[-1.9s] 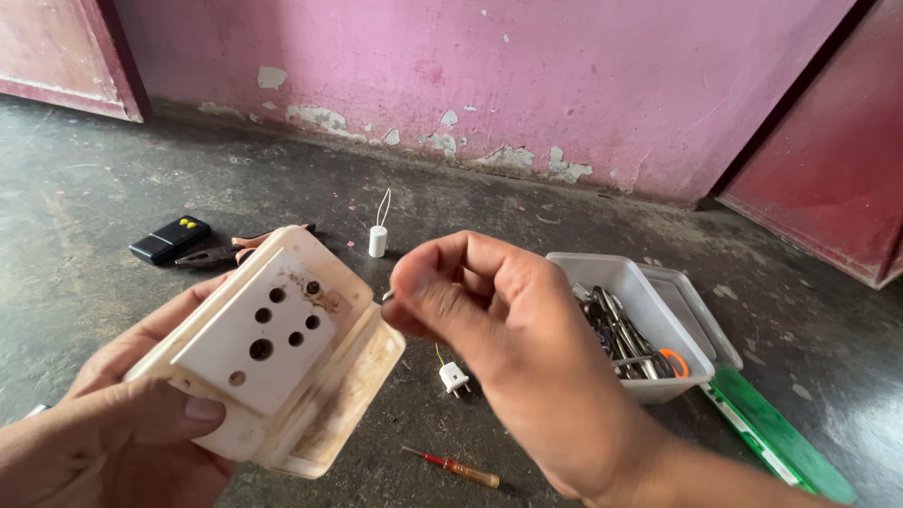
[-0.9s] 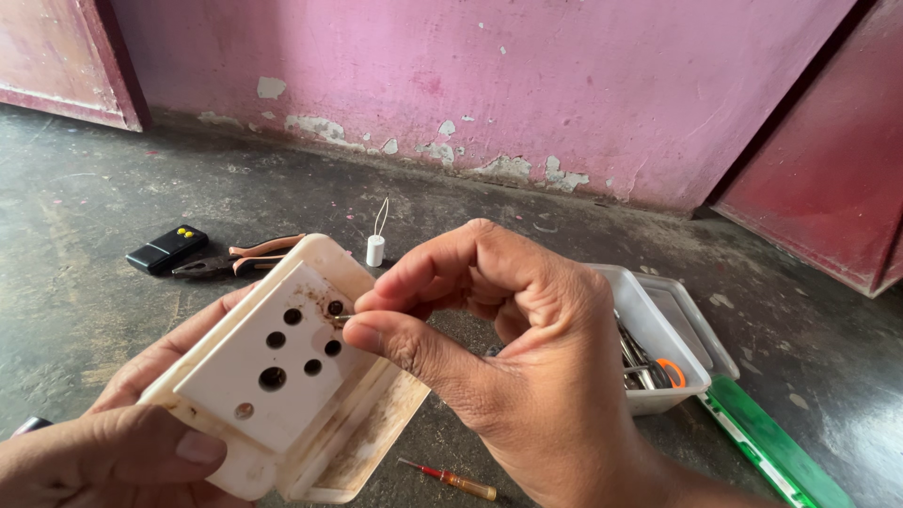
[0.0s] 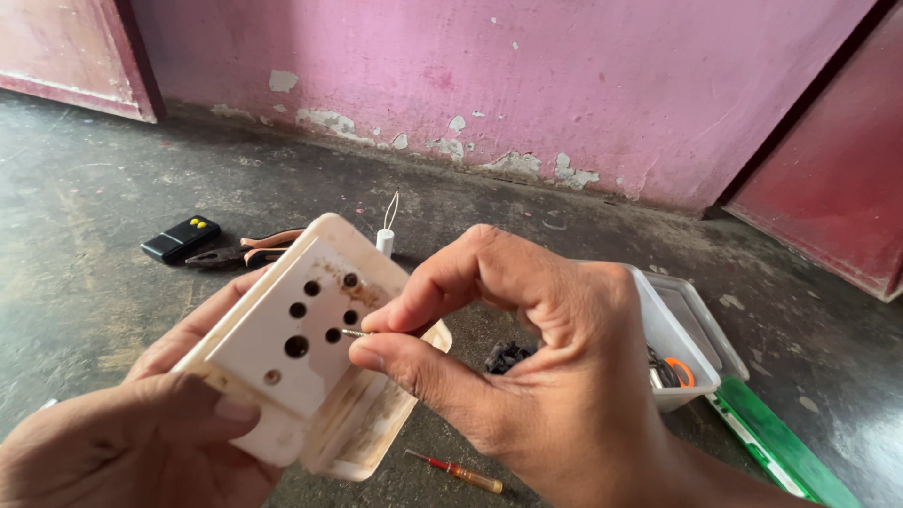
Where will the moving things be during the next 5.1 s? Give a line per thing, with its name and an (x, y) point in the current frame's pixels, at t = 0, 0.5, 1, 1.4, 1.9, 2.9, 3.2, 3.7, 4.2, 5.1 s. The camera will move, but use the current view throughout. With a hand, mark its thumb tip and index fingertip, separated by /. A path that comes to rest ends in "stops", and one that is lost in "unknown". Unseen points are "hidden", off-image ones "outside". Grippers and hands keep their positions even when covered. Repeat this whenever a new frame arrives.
cream hinged plastic box with white socket: (313, 349) (322, 337) (303, 357) (290, 368) (324, 375) (346, 362) (345, 352) (354, 343) (354, 355) (364, 382)
small metal screw: (354, 333) (311, 383) (303, 383) (310, 388) hidden hidden hidden hidden hidden hidden
left hand: (229, 408)/(270, 293) (251, 393)/(305, 282) (248, 378)/(296, 308) (270, 369)/(313, 316) (268, 354)/(306, 335) (296, 369)/(326, 314) (290, 374)/(312, 323) (302, 344)/(335, 349) (308, 368)/(342, 361) (315, 378)/(328, 341)
right hand: (364, 345)/(398, 330) (316, 392)/(358, 378) (307, 394)/(338, 368) (316, 395)/(327, 360) (350, 349)/(368, 335) (365, 331)/(335, 306) (395, 359)/(327, 307) (349, 464)/(319, 386) (341, 453)/(303, 385) (343, 351)/(344, 327)

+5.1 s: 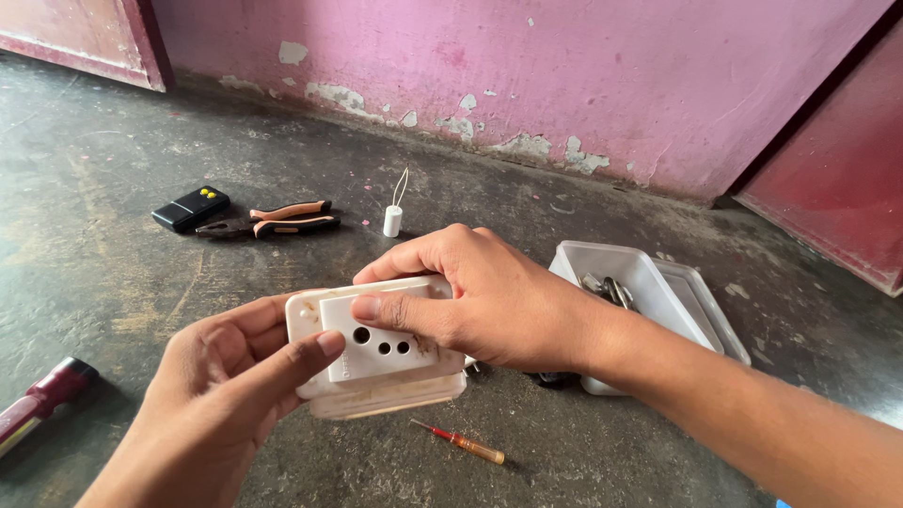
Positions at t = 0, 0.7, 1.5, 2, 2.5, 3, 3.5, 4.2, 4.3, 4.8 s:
cream hinged plastic box with white socket: (377, 346) (370, 370) (369, 364) (331, 351) (324, 362) (312, 309) (307, 285) (319, 269) (315, 267) (316, 290)
small metal screw: hidden (345, 368) (342, 395) (340, 409) (318, 420) (324, 359) (323, 332) (330, 315) (326, 313) (326, 337)
left hand: (329, 339)/(341, 307) (325, 371)/(316, 309) (333, 400)/(320, 323) (266, 398)/(302, 408) (283, 402)/(305, 403) (293, 351)/(308, 353) (294, 321)/(306, 329) (302, 308)/(312, 316) (300, 304)/(311, 311) (302, 325)/(311, 334)
right hand: (359, 311)/(358, 291) (382, 363)/(365, 320) (393, 393)/(370, 333) (380, 410)/(369, 396) (401, 406)/(403, 360) (449, 383)/(449, 376) (417, 365)/(417, 362) (429, 359)/(424, 345) (419, 366)/(411, 345) (390, 417)/(392, 396)

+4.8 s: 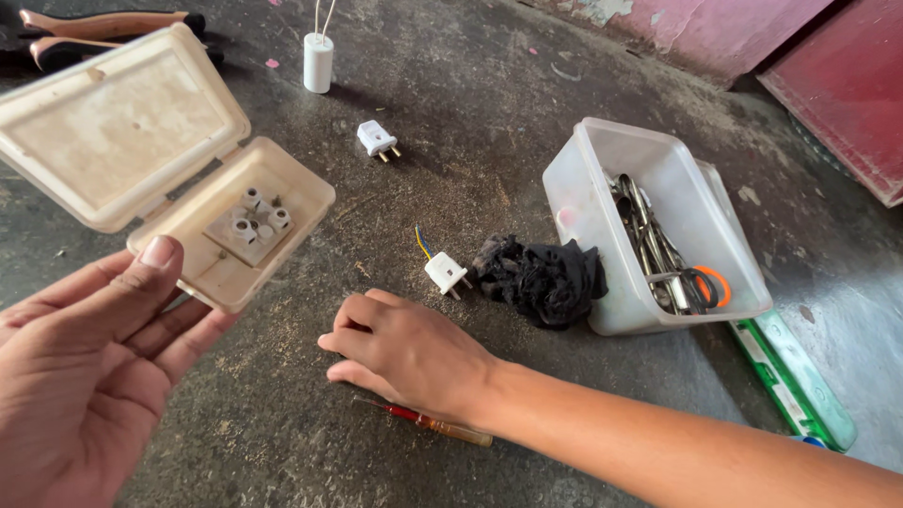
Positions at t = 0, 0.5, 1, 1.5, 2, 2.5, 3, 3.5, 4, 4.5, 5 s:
cream hinged plastic box with white socket: (183, 178) (181, 202) (125, 241) (166, 245) (113, 290) (21, 249) outside (85, 266) (100, 270) (82, 271) (81, 278)
small metal screw: (214, 262) (216, 283) (172, 343) (206, 382) (173, 436) (108, 400) (38, 394) (147, 415) (159, 420) hidden hidden
left hand: (156, 246)/(187, 255) (154, 266)/(186, 272) (75, 351)/(116, 338) (71, 422)/(131, 362) (6, 501)/(93, 407) outside/(34, 391) outside outside/(80, 387) (16, 457)/(99, 388) (3, 465)/(99, 389) (12, 468)/(102, 397)
right hand: (333, 378)/(335, 347) (353, 366)/(334, 348) (415, 343)/(381, 309) unknown

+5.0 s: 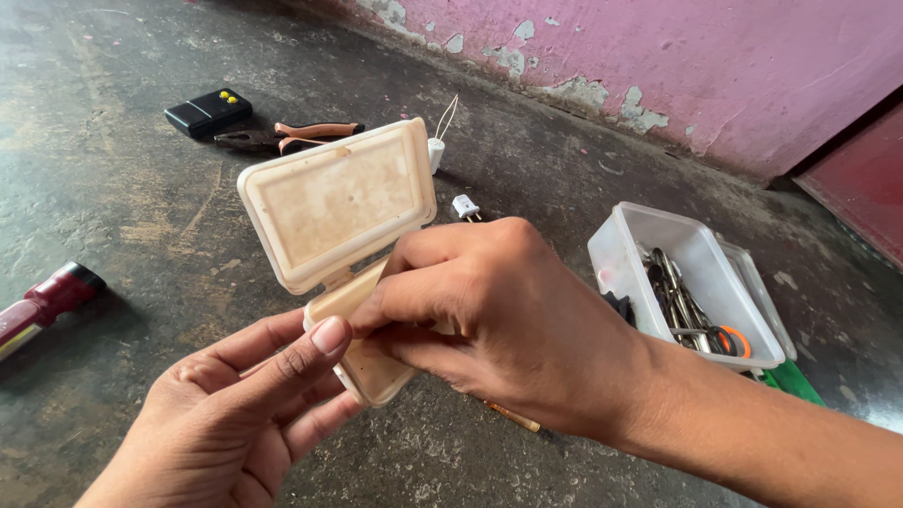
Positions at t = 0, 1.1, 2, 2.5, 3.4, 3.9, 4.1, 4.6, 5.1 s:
cream hinged plastic box with white socket: (347, 254) (344, 251) (363, 250) (364, 249) (359, 250) (364, 250) (362, 259) (360, 243) (363, 237)
small metal screw: hidden (351, 336) (375, 330) hidden hidden hidden hidden hidden hidden
left hand: (316, 333)/(331, 324) (307, 322)/(322, 315) (328, 315)/(344, 312) (329, 314)/(345, 312) (326, 319)/(341, 311) (329, 323)/(342, 309) (338, 325)/(350, 317) (328, 305)/(343, 306) (329, 298)/(347, 297)
right hand: (382, 356)/(349, 326) (388, 338)/(369, 323) (434, 325)/(406, 313) (416, 321)/(395, 296) (406, 340)/(418, 317) (406, 335)/(419, 308) (398, 342)/(414, 314) (403, 328)/(410, 304) (396, 325)/(403, 301)

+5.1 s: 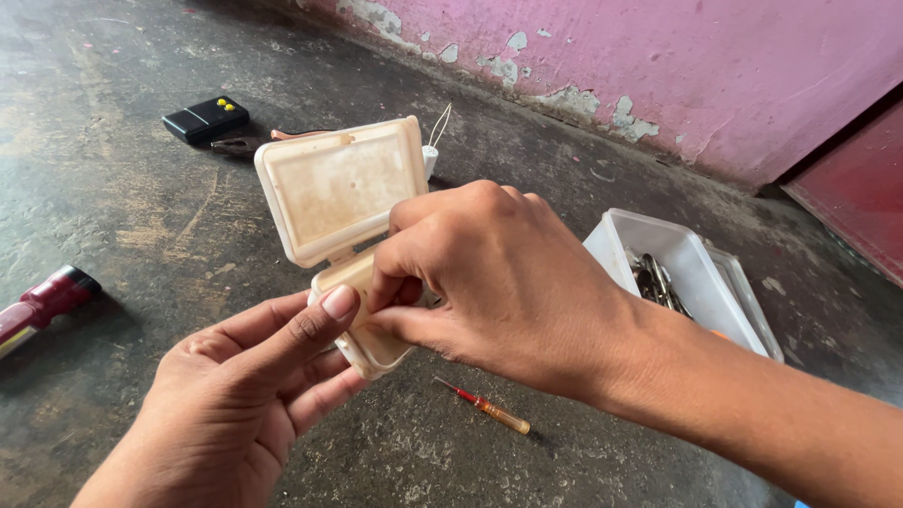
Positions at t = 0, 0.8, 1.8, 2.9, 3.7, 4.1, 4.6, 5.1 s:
cream hinged plastic box with white socket: (353, 243) (368, 250) (381, 252) (373, 243) (353, 258) (355, 259) (376, 252) (368, 238)
left hand: (318, 302)/(338, 302) (318, 289)/(349, 299) (315, 303)/(349, 301) (319, 312)/(342, 324) (318, 309)/(342, 319) (321, 310)/(347, 318) (338, 309)/(349, 323) (335, 318)/(339, 327)
right hand: (382, 328)/(389, 305) (386, 310)/(396, 307) (417, 329)/(407, 319) (361, 343)/(352, 319) (370, 320)/(367, 278) (369, 319)/(358, 275) (385, 317)/(367, 280) (373, 314)/(361, 277)

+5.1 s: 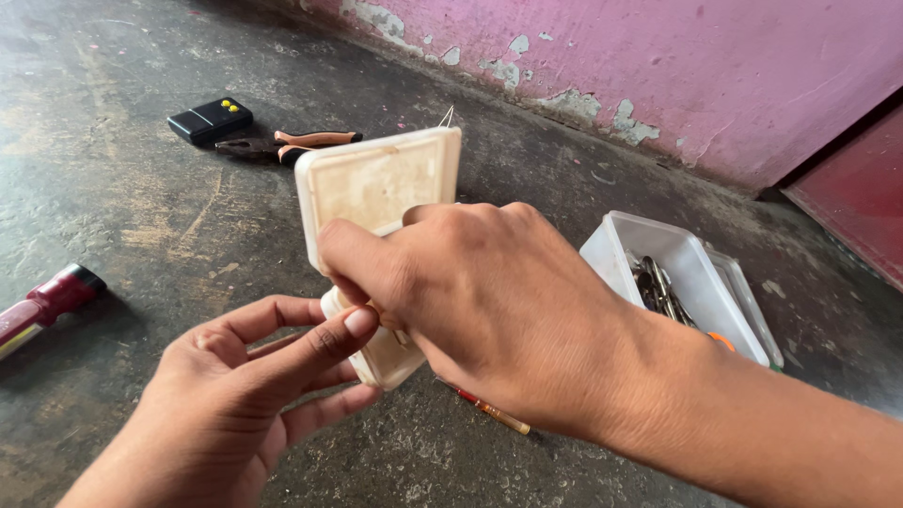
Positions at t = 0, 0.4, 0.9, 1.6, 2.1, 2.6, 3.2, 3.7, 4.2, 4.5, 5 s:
cream hinged plastic box with white socket: (374, 240) (366, 239) (357, 240) (360, 243) (361, 246) (354, 249) (356, 250) (353, 254) (347, 236) stops
left hand: (341, 318)/(344, 327) (306, 316)/(324, 309) (296, 313)/(323, 315) (307, 312)/(329, 316) (311, 314)/(333, 325) (319, 303)/(340, 318) (320, 308)/(334, 324) (328, 308)/(347, 321) (318, 288)/(334, 300) (322, 286)/(335, 302) (319, 297)/(330, 311)
right hand: (380, 314)/(369, 277) (358, 321)/(364, 298) (360, 321)/(345, 292) (359, 332)/(354, 300) (390, 327)/(371, 308) (388, 322)/(386, 300) (374, 324)/(367, 289) (353, 305)/(371, 295) (372, 292)/(381, 282) (366, 306)/(367, 293) (376, 298)/(375, 290)

